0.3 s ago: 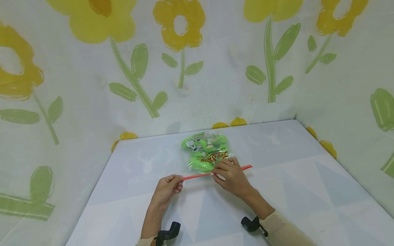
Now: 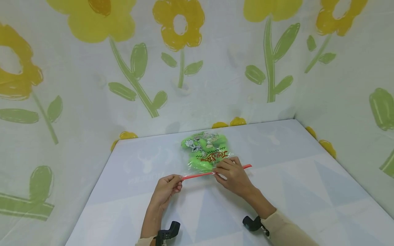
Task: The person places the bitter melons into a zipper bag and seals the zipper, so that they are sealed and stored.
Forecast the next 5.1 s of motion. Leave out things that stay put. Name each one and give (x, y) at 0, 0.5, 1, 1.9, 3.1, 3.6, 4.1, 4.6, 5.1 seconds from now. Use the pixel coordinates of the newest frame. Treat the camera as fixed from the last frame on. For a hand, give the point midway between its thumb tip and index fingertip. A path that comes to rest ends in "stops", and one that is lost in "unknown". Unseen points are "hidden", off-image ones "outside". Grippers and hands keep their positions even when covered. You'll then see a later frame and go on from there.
right hand: (212, 174) (215, 174) (219, 173) (229, 171) (237, 169) (239, 169) (241, 169) (243, 169) (245, 168)

